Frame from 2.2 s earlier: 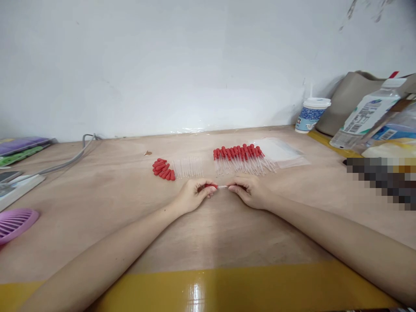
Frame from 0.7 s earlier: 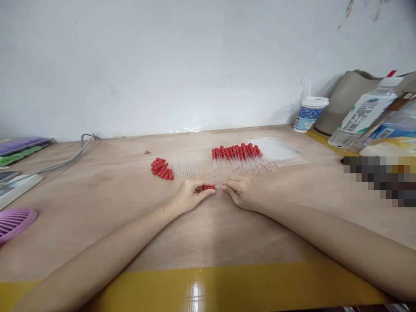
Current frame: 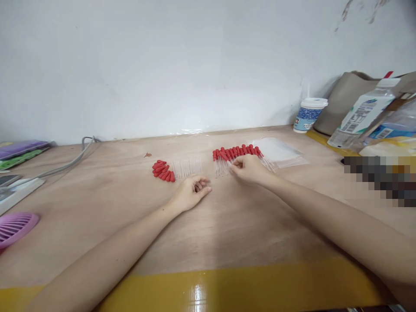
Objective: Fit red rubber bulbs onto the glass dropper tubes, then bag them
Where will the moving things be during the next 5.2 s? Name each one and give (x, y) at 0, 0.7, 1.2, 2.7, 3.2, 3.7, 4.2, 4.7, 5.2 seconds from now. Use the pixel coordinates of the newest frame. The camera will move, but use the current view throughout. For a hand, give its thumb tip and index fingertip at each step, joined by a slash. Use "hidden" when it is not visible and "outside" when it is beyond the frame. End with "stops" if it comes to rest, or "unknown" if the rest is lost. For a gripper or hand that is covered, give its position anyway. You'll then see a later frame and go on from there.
pile of red rubber bulbs: (163, 171) (163, 171) (164, 172) (185, 167) (189, 169) (187, 166) stops
red rubber bulb: hidden hidden hidden (199, 176) (198, 174) (204, 176) (204, 177) (206, 186) (205, 184)
glass dropper tube: hidden hidden hidden (230, 172) (225, 173) (220, 176) (218, 180) stops
left hand: (211, 188)/(210, 182) (207, 182)/(206, 180) (160, 156)/(158, 156) (188, 166)/(189, 161) (198, 178)/(196, 175) (202, 180)/(201, 177) (207, 180)/(209, 179) (211, 187)/(213, 188) (210, 187)/(212, 182)
right hand: (232, 166)/(234, 172) (210, 160)/(214, 162) (208, 167)/(209, 168) (234, 174)/(236, 176) (232, 175)/(226, 174) (228, 180)/(223, 180) (222, 183)/(220, 186) (223, 184)/(224, 189) (226, 181)/(225, 185)

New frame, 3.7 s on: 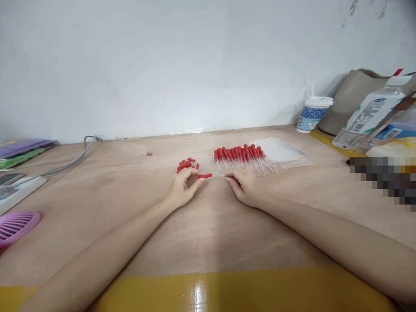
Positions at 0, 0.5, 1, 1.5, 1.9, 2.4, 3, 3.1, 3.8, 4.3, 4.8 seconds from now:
red rubber bulb: (205, 176) (205, 177) (208, 186) (206, 184) (207, 186) (207, 186) (234, 147) (232, 147) hidden hidden hidden
glass dropper tube: (222, 176) (219, 180) (221, 185) (221, 182) (220, 185) (219, 185) (240, 159) (238, 159) hidden hidden hidden
red rubber bulb: hidden hidden hidden hidden hidden hidden hidden hidden hidden (198, 165) (202, 182)
left hand: (203, 180)/(202, 177) (209, 180)/(210, 179) (213, 187)/(214, 188) (211, 187)/(213, 182) (213, 190)/(214, 186) (212, 189)/(213, 186) (203, 179)/(201, 171) (202, 179)/(201, 172) (201, 170)/(194, 168) (197, 168)/(194, 170) (200, 183)/(199, 183)
right hand: (230, 180)/(224, 180) (224, 183)/(221, 186) (225, 184)/(225, 189) (227, 182)/(227, 185) (224, 184)/(224, 188) (221, 184)/(221, 188) (241, 158)/(244, 165) (240, 157)/(243, 165) (230, 157)/(237, 164) (214, 163)/(217, 166) (214, 172)/(219, 176)

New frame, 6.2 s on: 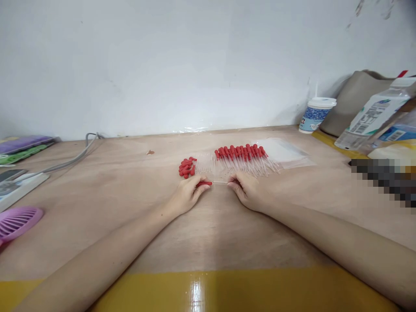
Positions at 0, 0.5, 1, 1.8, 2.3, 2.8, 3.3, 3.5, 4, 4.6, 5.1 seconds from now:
red rubber bulb: (205, 184) (209, 186) (209, 187) (208, 188) (208, 189) (227, 157) (223, 154) (218, 155) stops
glass dropper tube: (222, 183) (221, 186) (222, 185) (222, 186) (221, 187) (235, 167) (230, 163) (227, 163) (223, 165) hidden hidden
left hand: (207, 186)/(207, 184) (211, 188)/(215, 187) (214, 190)/(216, 189) (214, 192)/(215, 188) (214, 191)/(215, 189) (208, 184)/(209, 173) (208, 185)/(208, 184) (208, 185)/(208, 183) (207, 185)/(208, 183) (182, 160)/(180, 160) (194, 158)/(195, 158)
right hand: (231, 183)/(231, 186) (228, 186)/(225, 190) (229, 184)/(226, 187) (229, 186)/(228, 190) (223, 186)/(225, 192) (237, 167)/(240, 176) (232, 158)/(236, 164) (228, 158)/(233, 167) (221, 162)/(226, 166) (225, 185)/(230, 186) (228, 189)/(233, 188)

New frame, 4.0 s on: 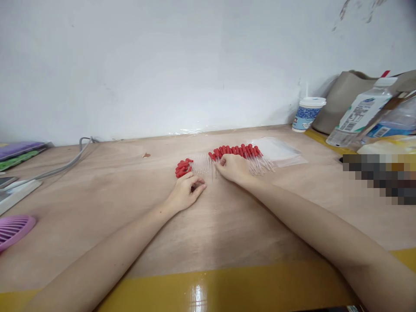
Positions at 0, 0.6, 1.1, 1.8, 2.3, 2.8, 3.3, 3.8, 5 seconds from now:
red rubber bulb: hidden (189, 161) (189, 158) (197, 162) (204, 182) (206, 182) (208, 187) (206, 185) (225, 158)
glass dropper tube: hidden (219, 179) (222, 183) (224, 181) (219, 180) (219, 181) (220, 185) (221, 182) (234, 166)
left hand: (204, 186)/(204, 184) (179, 161)/(176, 162) (190, 160)/(191, 159) (200, 160)/(201, 161) (208, 183)/(209, 181) (211, 185)/(213, 184) (214, 190)/(216, 191) (211, 186)/(213, 183) (200, 182)/(200, 175)
right hand: (217, 162)/(222, 167) (221, 185)/(227, 186) (225, 189)/(230, 188) (229, 181)/(232, 184) (228, 182)/(223, 181) (225, 182)/(219, 184) (226, 184)/(219, 186) (229, 182)/(227, 185) (236, 167)/(235, 171)

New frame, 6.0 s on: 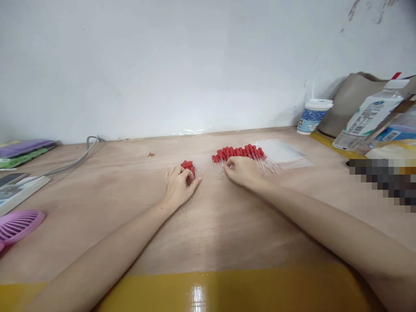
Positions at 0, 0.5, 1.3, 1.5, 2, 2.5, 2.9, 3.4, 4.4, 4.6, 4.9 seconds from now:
red rubber bulb: hidden (189, 174) (201, 175) (209, 188) (208, 186) (211, 183) (213, 186) (212, 185) (214, 188) stops
glass dropper tube: hidden (211, 166) (220, 172) (231, 186) (229, 185) (227, 183) (226, 187) (226, 183) (228, 187) stops
left hand: (199, 178)/(192, 180) (195, 172)/(190, 170) (198, 176)/(198, 175) (205, 187)/(206, 186) (213, 187)/(209, 188) (215, 187)/(218, 183) (217, 189)/(219, 188) (218, 189)/(219, 182) (219, 192)/(219, 189) stops
right hand: (226, 165)/(228, 168) (213, 166)/(215, 163) (225, 174)/(228, 178) (244, 187)/(245, 189) (236, 188)/(239, 187) (234, 184)/(233, 186) (232, 186)/(230, 191) (232, 185)/(228, 184) (234, 185)/(233, 190) (232, 187)/(233, 192) (228, 188)/(230, 193)

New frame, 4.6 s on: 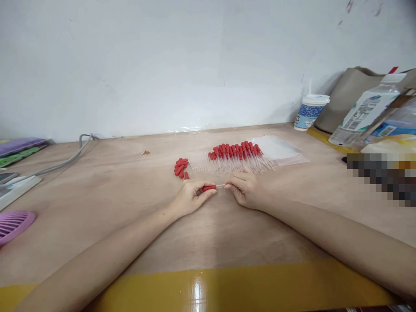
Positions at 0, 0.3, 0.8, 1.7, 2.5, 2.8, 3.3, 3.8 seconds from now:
red rubber bulb: (209, 188) (209, 187) (215, 177) (235, 149) hidden hidden hidden hidden
glass dropper tube: (223, 186) (221, 187) (227, 181) (241, 159) hidden hidden hidden hidden
red rubber bulb: hidden hidden hidden hidden (186, 176) (185, 176) (194, 185) (197, 182)
glass dropper tube: hidden hidden hidden hidden hidden (193, 170) (216, 184) (216, 183)
left hand: (215, 191)/(215, 188) (214, 191)/(215, 187) (207, 184)/(209, 175) (205, 184)/(206, 183) (194, 178)/(182, 177) (190, 177)/(182, 179) (194, 185)/(189, 184) (199, 182)/(196, 183)
right hand: (227, 185)/(228, 190) (223, 185)/(225, 191) (229, 180)/(229, 184) (236, 154)/(240, 159) (206, 161)/(207, 162) (193, 171)/(197, 173) (224, 188)/(228, 188) (221, 185)/(223, 185)

